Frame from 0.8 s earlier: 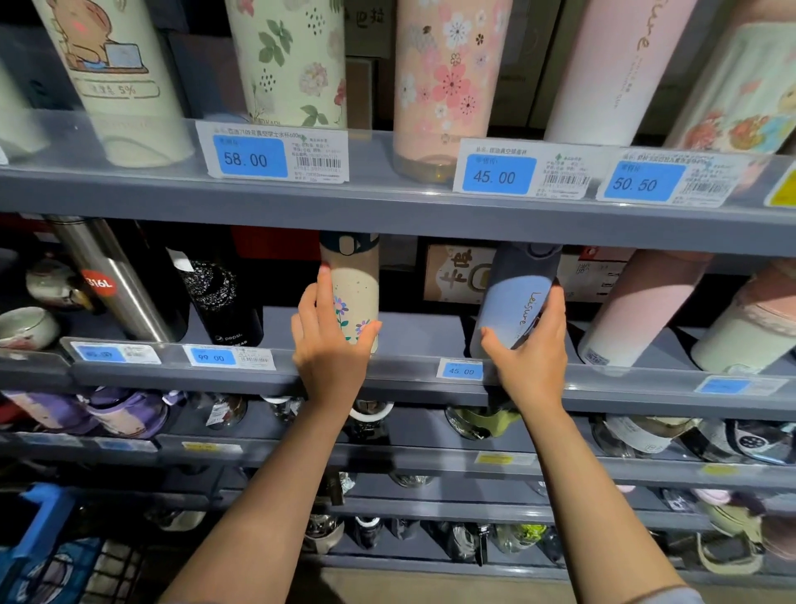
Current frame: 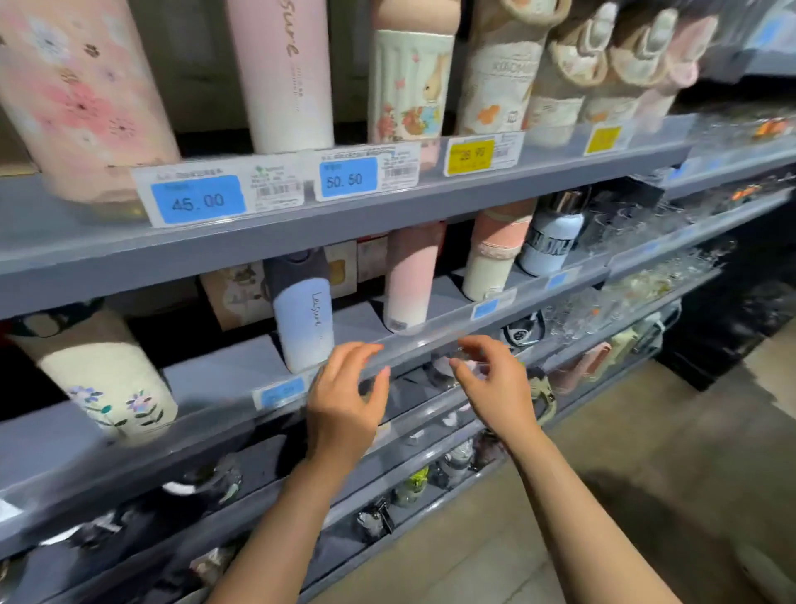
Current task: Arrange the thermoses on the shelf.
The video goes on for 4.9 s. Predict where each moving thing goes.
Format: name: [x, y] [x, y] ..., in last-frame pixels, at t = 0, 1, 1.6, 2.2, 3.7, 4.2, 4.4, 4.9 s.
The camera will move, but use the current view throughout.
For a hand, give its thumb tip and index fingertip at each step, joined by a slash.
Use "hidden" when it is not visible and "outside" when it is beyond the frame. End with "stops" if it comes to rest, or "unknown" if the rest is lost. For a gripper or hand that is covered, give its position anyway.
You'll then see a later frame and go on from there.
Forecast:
pink gradient Leisure thermos: [412, 276] [421, 269] [439, 267] [433, 270] [427, 267] [433, 264] [433, 265] [428, 271]
peach and cream thermos with strap: [495, 252] [503, 250] [506, 244] [512, 244] [500, 246] stops
left hand: [384, 366]/[381, 349] [449, 274]/[389, 255] [448, 285]/[418, 245] [441, 293]/[406, 256] [458, 280]/[397, 254] [452, 277]/[420, 246] [451, 278]/[426, 246] [483, 294]/[478, 267]
right hand: [451, 360]/[455, 343] [499, 263]/[514, 228] [487, 266]/[536, 215] [508, 264]/[546, 215] [494, 271]/[511, 229] [494, 271]/[511, 229] [499, 272]/[510, 234] [544, 250]/[573, 219]

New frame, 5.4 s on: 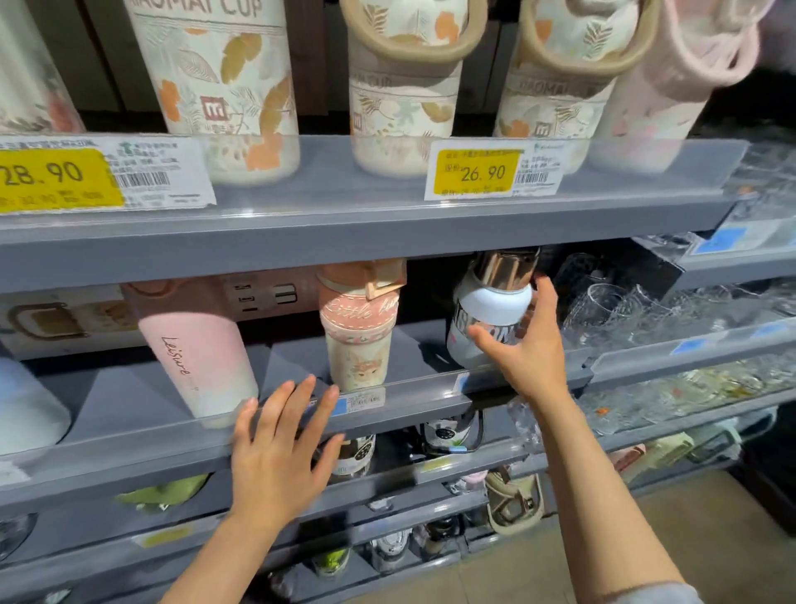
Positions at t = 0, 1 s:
right hand: [471, 328]/[530, 274] [486, 337]/[540, 279]

